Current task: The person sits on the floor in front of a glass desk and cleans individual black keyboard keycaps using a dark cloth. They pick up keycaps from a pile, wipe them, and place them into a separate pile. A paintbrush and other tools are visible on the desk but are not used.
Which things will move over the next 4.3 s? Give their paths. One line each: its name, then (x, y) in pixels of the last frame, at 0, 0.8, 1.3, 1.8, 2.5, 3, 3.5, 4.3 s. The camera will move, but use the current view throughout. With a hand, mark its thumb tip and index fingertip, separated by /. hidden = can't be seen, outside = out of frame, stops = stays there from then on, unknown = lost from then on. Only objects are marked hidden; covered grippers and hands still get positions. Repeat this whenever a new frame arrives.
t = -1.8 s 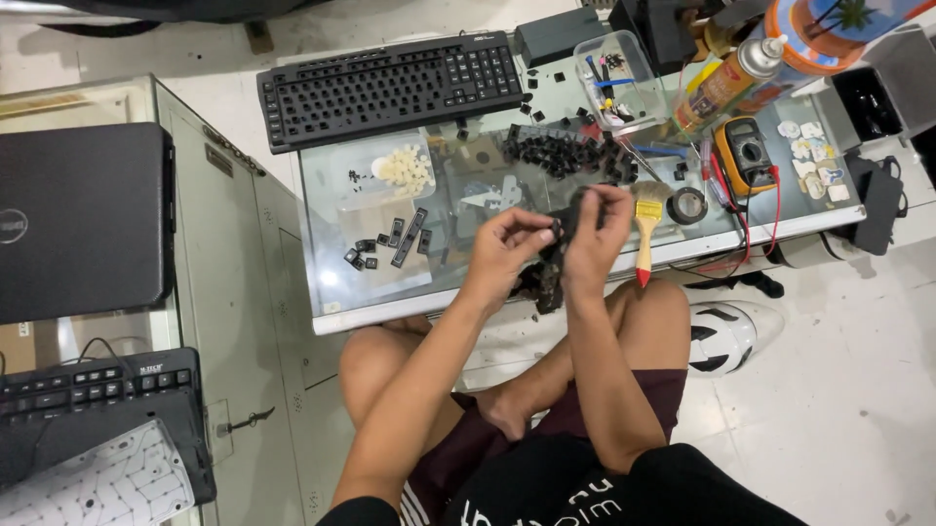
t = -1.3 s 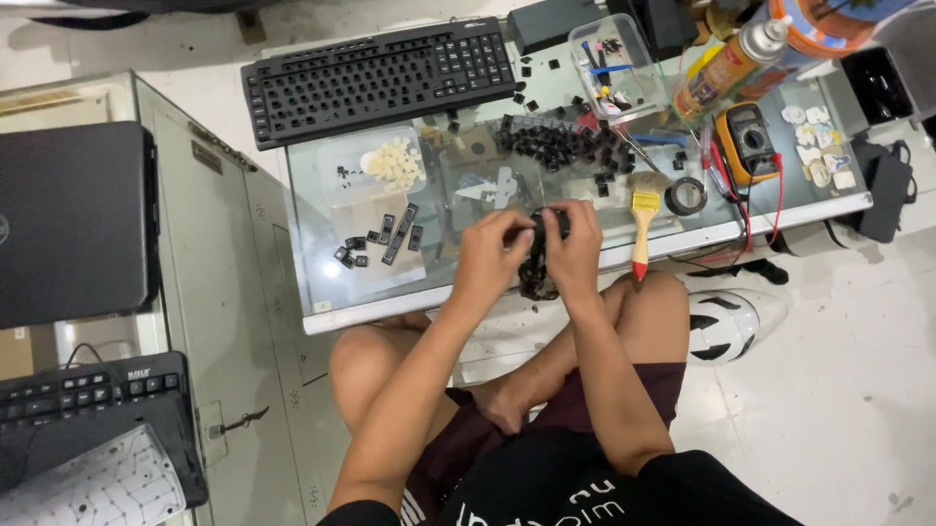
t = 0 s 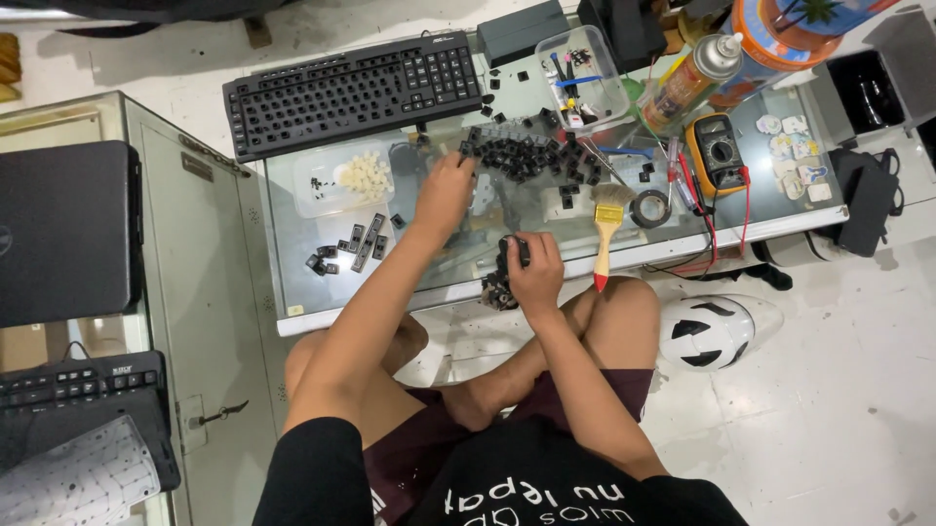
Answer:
dark cloth: (502, 278) (489, 244) (483, 257) (505, 265) (501, 261) (503, 263) (520, 237) (483, 250)
black keycap: (468, 149) (484, 204) (482, 212) hidden hidden hidden hidden (399, 204)
wide black keycap: hidden hidden hidden hidden hidden hidden (483, 184) (486, 215)
left hand: (469, 179)/(469, 169) (490, 206)/(495, 192) (492, 217)/(494, 202) (397, 227)/(404, 221) (391, 211)/(395, 199) (458, 152)/(458, 135) (475, 197)/(479, 181) (495, 229)/(493, 213)
right hand: (512, 237)/(517, 238) (501, 198)/(507, 192) (506, 203)/(511, 202) (514, 218)/(520, 216) (510, 216)/(514, 218) (513, 213)/(518, 215) (543, 200)/(545, 200) (494, 199)/(498, 204)

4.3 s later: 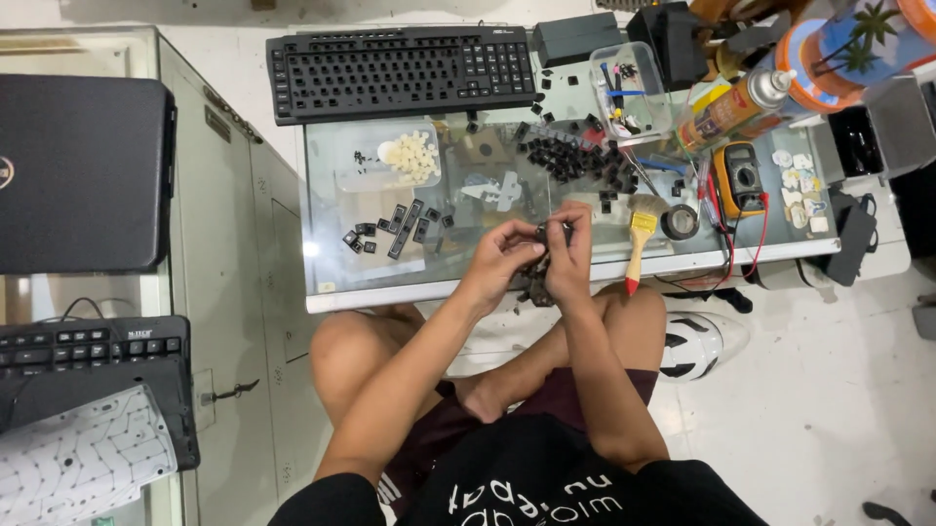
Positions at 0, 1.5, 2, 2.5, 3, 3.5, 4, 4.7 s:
dark cloth: (537, 269) (533, 263) (533, 265) (544, 248) (546, 248) (542, 259) (543, 272) (525, 280)
wide black keycap: (541, 234) hidden (435, 228) (435, 228) (435, 228) (435, 228) (435, 228) hidden
black keycap: hidden hidden (520, 152) (529, 170) (558, 207) (554, 215) (503, 243) hidden
left hand: (541, 248)/(539, 232) (436, 238)/(434, 225) (520, 159)/(521, 150) (522, 176)/(520, 165) (552, 215)/(548, 206) (553, 225)/(551, 215) (527, 234)/(534, 222) (443, 231)/(448, 218)
right hand: (556, 220)/(556, 224) (535, 224)/(544, 233) (540, 223)/(547, 231) (569, 205)/(573, 206) (569, 212)/(576, 205) (563, 210)/(566, 208) (567, 223)/(570, 221) (536, 243)/(539, 244)

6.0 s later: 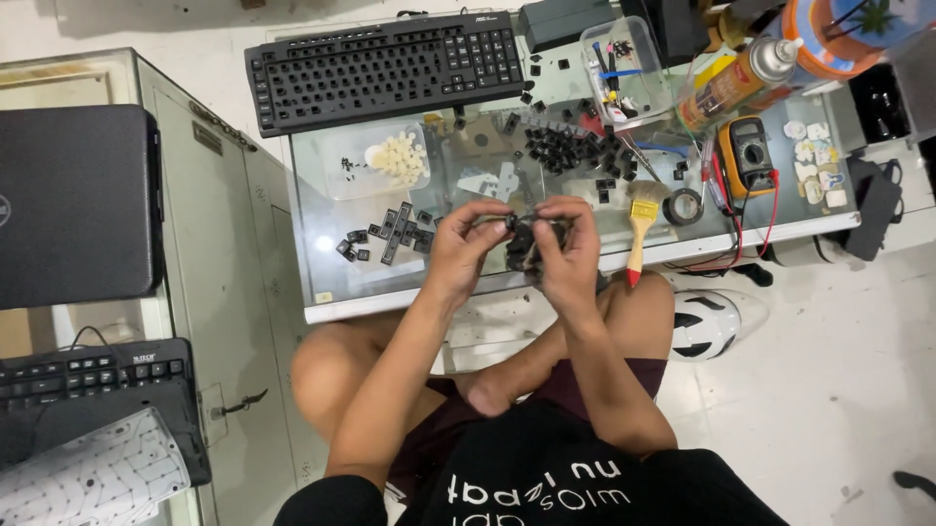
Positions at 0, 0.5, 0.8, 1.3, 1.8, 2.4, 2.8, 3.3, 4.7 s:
dark cloth: (526, 247) (507, 259) (506, 265) (520, 269) (519, 267) (542, 265) (527, 276) (556, 270) (552, 247)
black keycap: (510, 222) (500, 223) (500, 229) hidden hidden (431, 200) stops
black keycap: (459, 123) (459, 123) (459, 123) (459, 123) (461, 124) (529, 234) (515, 256) hidden hidden
left hand: (505, 224)/(504, 206) (492, 223)/(484, 207) (497, 231)/(497, 217) (436, 218)/(440, 204) (451, 134)/(451, 128) (516, 237)/(515, 227) (509, 257)/(510, 252) (444, 263)/(447, 251) (512, 217)/(511, 209)
right hand: (539, 216)/(545, 216) (540, 202)/(551, 206) (525, 205)/(530, 207) (552, 223)/(553, 225) (549, 220)/(551, 224) (560, 231)/(564, 230) (547, 230)/(552, 231) (576, 219)/(578, 222) (571, 225)/(577, 214)

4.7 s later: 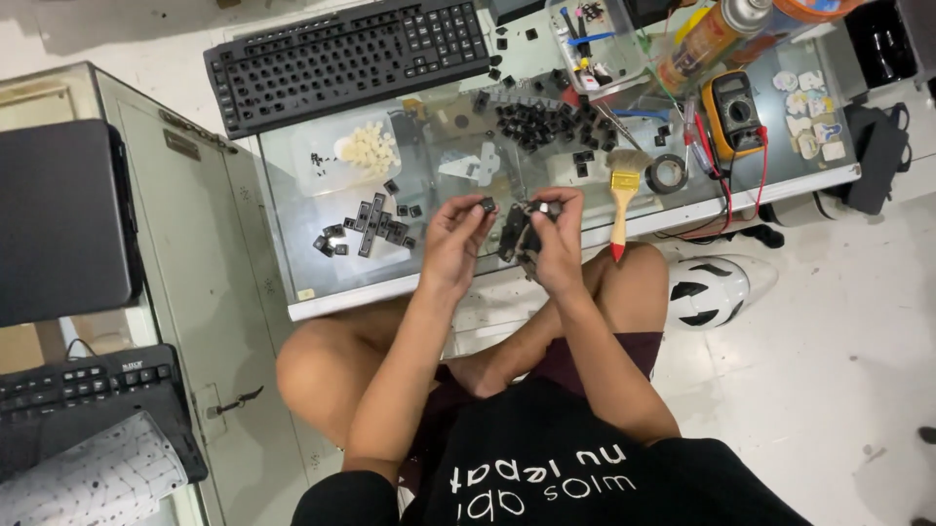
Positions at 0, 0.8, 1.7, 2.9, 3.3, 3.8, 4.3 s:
dark cloth: (519, 237) (514, 250) (532, 253) (514, 272) (539, 265) (540, 262) (545, 257)
black keycap: hidden hidden hidden (514, 264) (443, 234) stops
black keycap: hidden hidden hidden hidden hidden (537, 161) (526, 181)
left hand: (479, 207)/(478, 199) (476, 240)/(478, 232) (486, 155)/(485, 154) (515, 263)/(508, 254) (439, 254)/(444, 246) (542, 169)/(533, 157) (521, 183)/(523, 178)
right hand: (537, 212)/(543, 200) (533, 207)/(535, 204) (556, 207)/(556, 206) (513, 224)/(516, 220) (559, 214)/(560, 213) (562, 217)/(562, 216) (567, 212)/(570, 210)

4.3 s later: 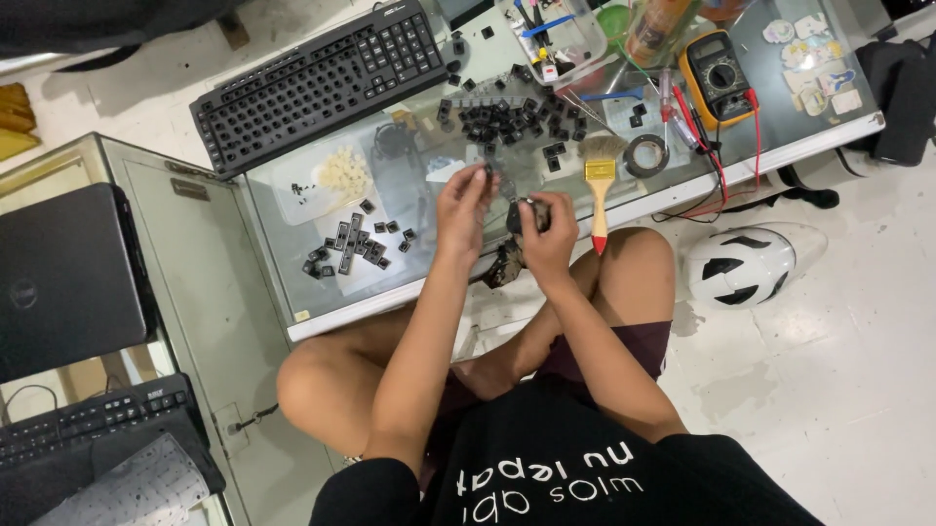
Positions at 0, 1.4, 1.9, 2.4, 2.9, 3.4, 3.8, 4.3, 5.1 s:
dark cloth: (510, 248) (508, 259) (513, 265) (511, 238) (468, 269) (512, 262) (509, 257) (515, 251) (489, 248)
black keycap: hidden hidden (548, 173) (498, 220) (461, 249) hidden hidden hidden hidden
left hand: (481, 174)/(485, 169) (454, 226)/(456, 214) (548, 178)/(546, 170) (493, 224)/(498, 212) (464, 256)/(474, 242) (426, 259)/(427, 251) (404, 250)/(402, 245) (489, 150)/(501, 142) (480, 236)/(470, 224)
right hand: (526, 199)/(531, 196) (521, 219)/(526, 221) (528, 227)/(532, 228) (506, 214)/(515, 214) (455, 242)/(463, 241) (520, 203)/(527, 205) (515, 205)/(519, 211) (522, 203)/(525, 207) (479, 213)/(481, 201)

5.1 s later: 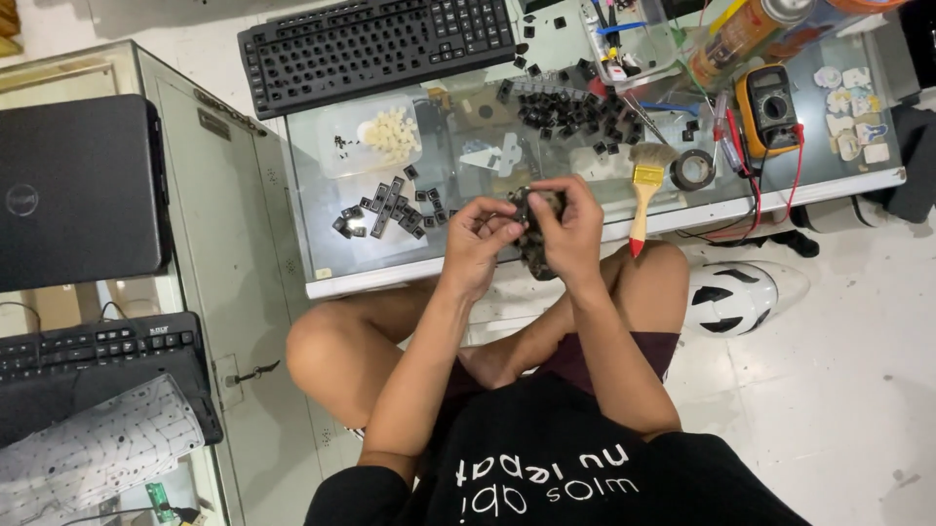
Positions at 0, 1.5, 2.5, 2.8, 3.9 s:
dark cloth: (534, 234) (546, 235) (517, 210) (493, 222) (535, 228)
black keycap: hidden (542, 121) (513, 190) (496, 198) hidden
left hand: (520, 222)/(510, 209) (554, 126)/(537, 121) (511, 196)/(505, 187) (499, 208)/(492, 200) (470, 164)/(467, 152)
right hand: (530, 196)/(534, 185) (570, 189)/(569, 185) (514, 177)/(519, 171) (497, 185)/(500, 179) (550, 178)/(551, 178)

